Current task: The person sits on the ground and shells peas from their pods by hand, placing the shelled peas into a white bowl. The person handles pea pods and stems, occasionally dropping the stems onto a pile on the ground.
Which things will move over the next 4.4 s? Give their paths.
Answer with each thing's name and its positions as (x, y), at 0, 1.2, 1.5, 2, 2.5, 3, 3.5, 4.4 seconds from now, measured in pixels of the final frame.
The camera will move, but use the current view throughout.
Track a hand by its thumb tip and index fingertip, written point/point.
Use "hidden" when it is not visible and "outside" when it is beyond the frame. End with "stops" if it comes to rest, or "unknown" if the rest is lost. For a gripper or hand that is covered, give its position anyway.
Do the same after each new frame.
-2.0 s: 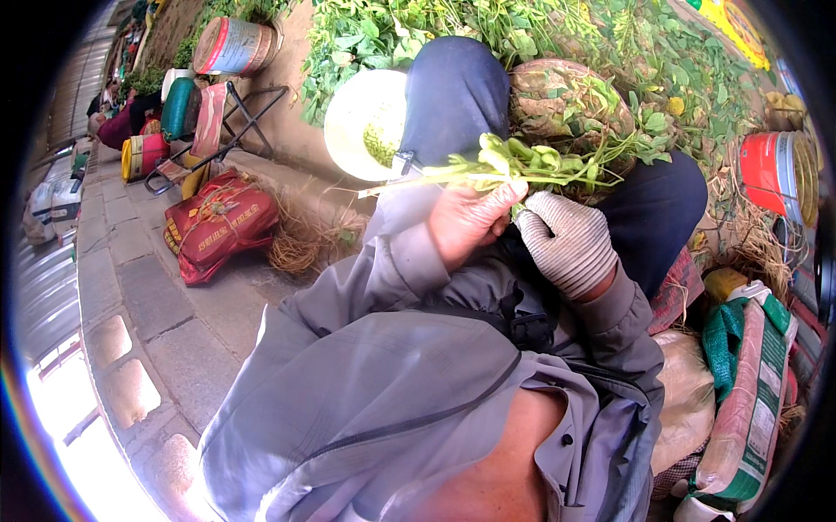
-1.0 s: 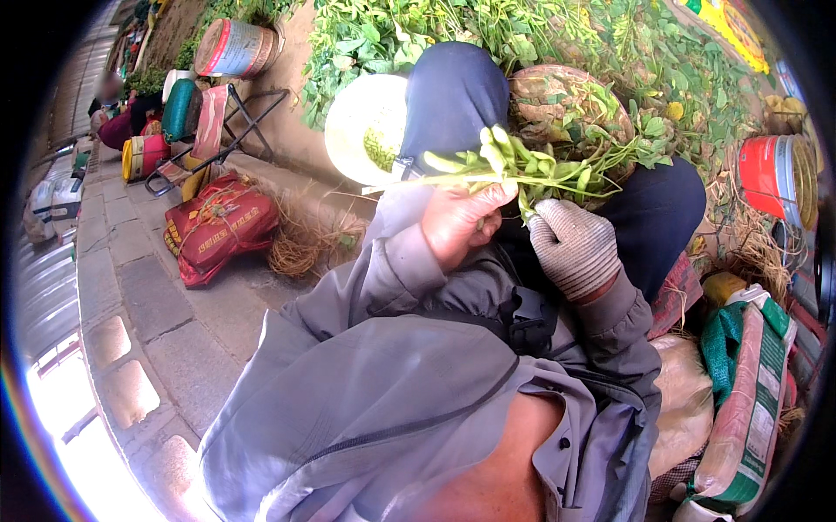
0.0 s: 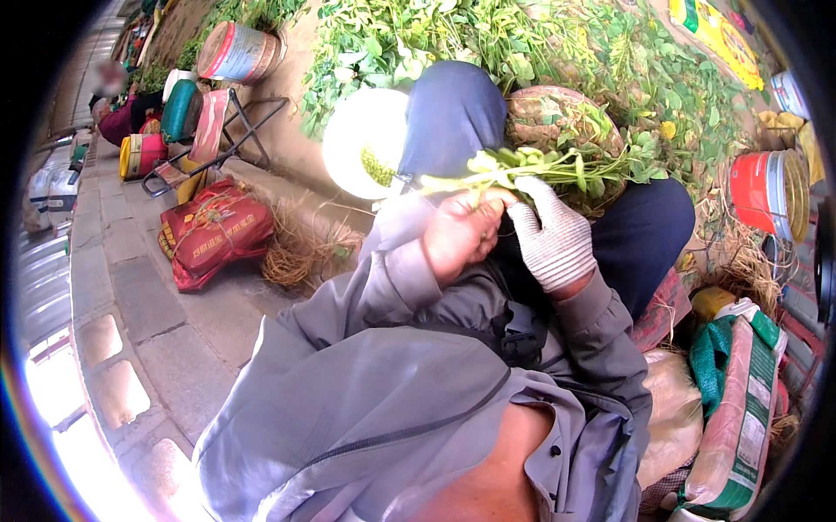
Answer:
green bean stalk with pods: (520, 170) (509, 176) (507, 177) (515, 181) (501, 171) (504, 180) (502, 172) (493, 173)
left hand: (500, 202)/(511, 205) (312, 130)/(314, 113) (309, 133)/(313, 121) (481, 194)/(511, 207) (482, 193)/(501, 195) (464, 182)/(489, 203) (501, 186)/(526, 192) (488, 193)/(499, 184)
right hand: (522, 202)/(524, 180) (513, 197)/(517, 189) (508, 207)/(513, 201) (500, 234)/(502, 231) (539, 244)/(543, 231) (541, 239)/(546, 228) (532, 243)/(526, 226) (531, 237)/(527, 211)

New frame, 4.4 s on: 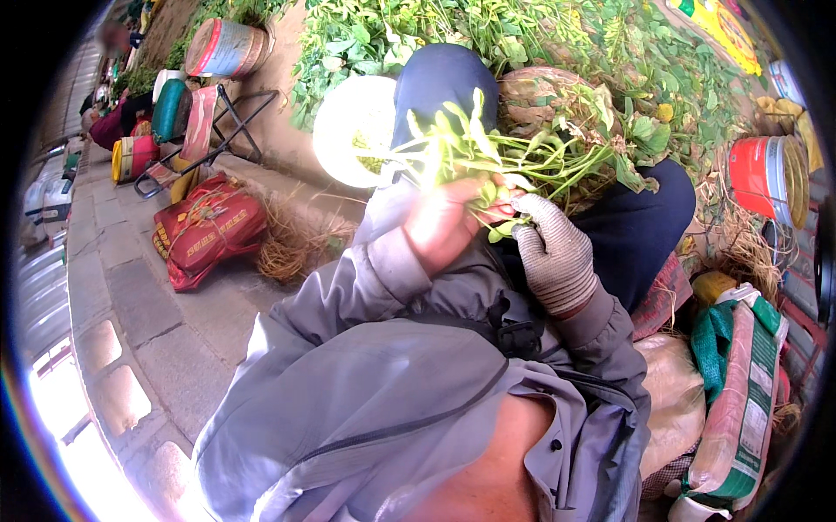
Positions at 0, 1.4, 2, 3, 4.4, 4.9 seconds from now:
green bean stalk with pods: (486, 157) (477, 153) (489, 149) (492, 162) (450, 141) (436, 143)
left hand: (481, 177)/(493, 168) (486, 181)/(491, 171) (491, 189)/(497, 180) (507, 206)/(512, 200) (430, 183)/(443, 153) (429, 175)/(443, 164)
right hand: (527, 222)/(523, 195) (537, 203)/(539, 182) (511, 199)/(512, 194) (519, 214)/(511, 223) (522, 263)/(526, 259) (513, 184)/(513, 173)

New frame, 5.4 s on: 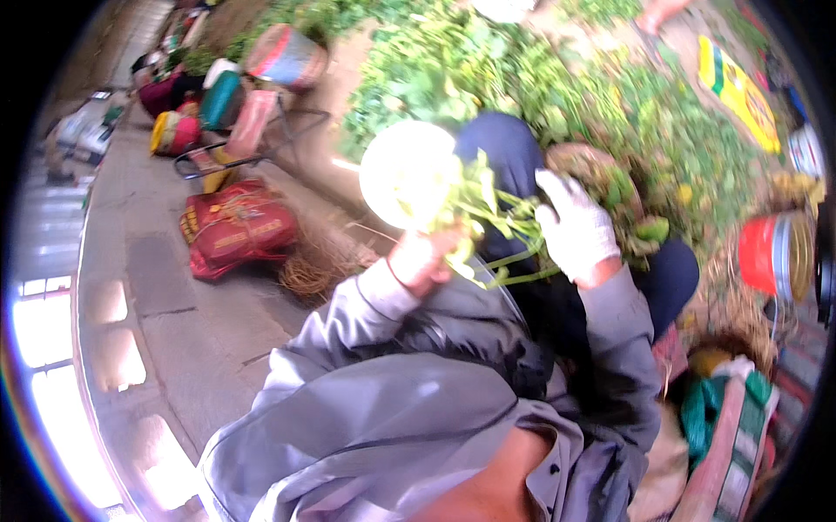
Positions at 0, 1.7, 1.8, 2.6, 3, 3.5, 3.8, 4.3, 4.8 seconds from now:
green bean stalk with pods: (473, 206) (486, 202) (486, 202) (495, 208) (500, 210) (499, 211) (499, 220) (497, 221) (493, 225)
left hand: (464, 231)/(470, 221) (519, 239)/(528, 236) (521, 241)/(529, 235) (540, 278)/(542, 274) (541, 277)/(542, 275) (543, 282)/(542, 282) (538, 287)/(539, 288) (535, 285)/(550, 278) (510, 272)/(520, 272)
right hand: (551, 209)/(549, 184) (528, 257)/(531, 247) (528, 259)/(531, 249) (528, 302)/(527, 301) (534, 309)/(535, 302) (532, 312)/(536, 309) (526, 305)/(525, 301) (529, 301)/(529, 301) (516, 297)/(517, 295)

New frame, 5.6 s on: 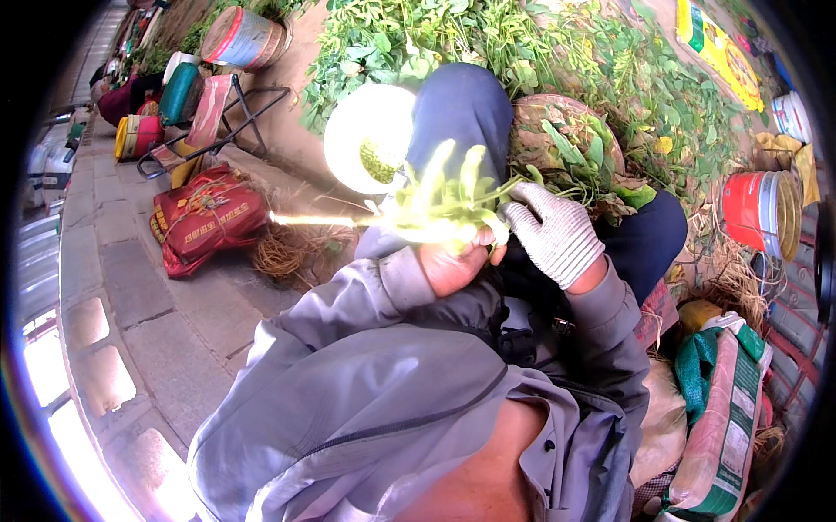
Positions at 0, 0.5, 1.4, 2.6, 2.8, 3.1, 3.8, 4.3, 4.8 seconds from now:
green bean stalk with pods: (455, 206) (452, 202) (445, 174) (454, 180) (452, 173) (451, 174) (456, 169) (450, 182) (470, 211)
left hand: (499, 235)/(499, 247) (483, 243)/(499, 214) (494, 227)/(509, 217) (500, 235)/(515, 230) (493, 218)/(507, 222) (487, 225)/(497, 218) (478, 217)/(483, 231) (462, 211)/(469, 203) (458, 244)/(472, 240)
right hand: (510, 205)/(512, 192) (513, 200)/(515, 194) (506, 237)/(495, 223) (510, 249)/(505, 251) (525, 234)/(524, 232) (478, 237)/(489, 204) (501, 211)/(503, 204) (496, 233)/(493, 227) (546, 178)/(548, 176)

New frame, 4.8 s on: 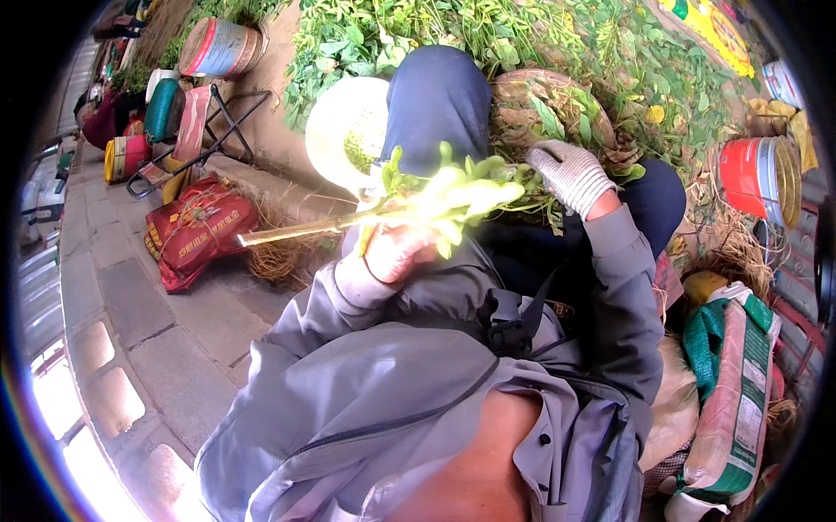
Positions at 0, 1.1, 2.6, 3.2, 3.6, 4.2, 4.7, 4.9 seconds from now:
green bean stalk with pods: (451, 198) (419, 153) (431, 157) (429, 156) (426, 156) (417, 155) (407, 171) (403, 186)
left hand: (441, 233)/(456, 228) (495, 223)/(505, 236) (499, 218)/(499, 222) (498, 218)/(509, 209) (492, 210)/(501, 213) (484, 214)/(489, 222) (496, 227)/(512, 231) (498, 236)/(513, 231)
right hand: (531, 156)/(534, 154) (530, 197)/(539, 188) (501, 242)/(489, 240) (509, 237)/(503, 237) (517, 228)/(512, 226) (505, 167)/(502, 159) (476, 179)/(490, 178) (479, 170)/(486, 156)

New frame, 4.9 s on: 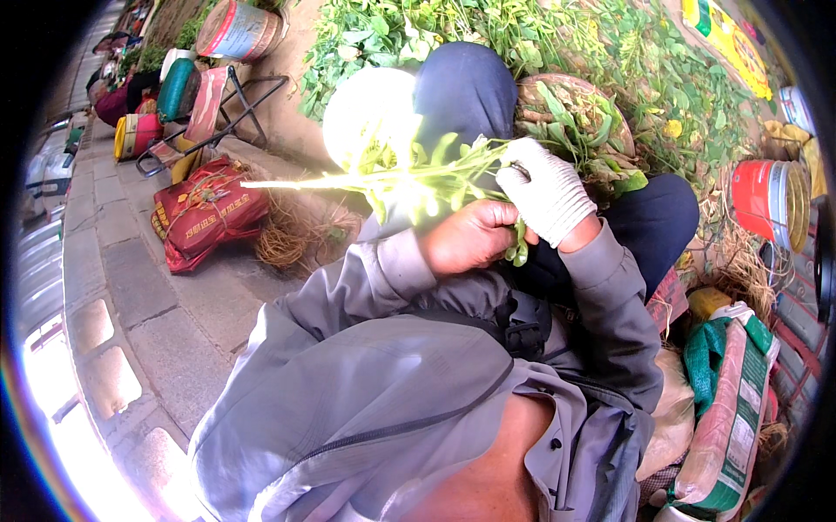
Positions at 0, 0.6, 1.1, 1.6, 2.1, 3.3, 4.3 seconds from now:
green bean stalk with pods: (425, 180) (429, 164) (431, 165) (436, 164) (439, 168) (431, 166) (435, 154)
left hand: (516, 237)/(532, 233) (509, 194)/(525, 214) (517, 209)/(525, 205) (524, 213)/(528, 208) (519, 233)/(529, 226) (496, 235)/(517, 225) (303, 118)/(310, 112)
right hand: (503, 170)/(510, 156) (540, 192)/(547, 179) (526, 238)/(527, 217) (528, 237)/(520, 226) (527, 232)/(515, 225) (541, 216)/(539, 216) (556, 208)/(556, 201)

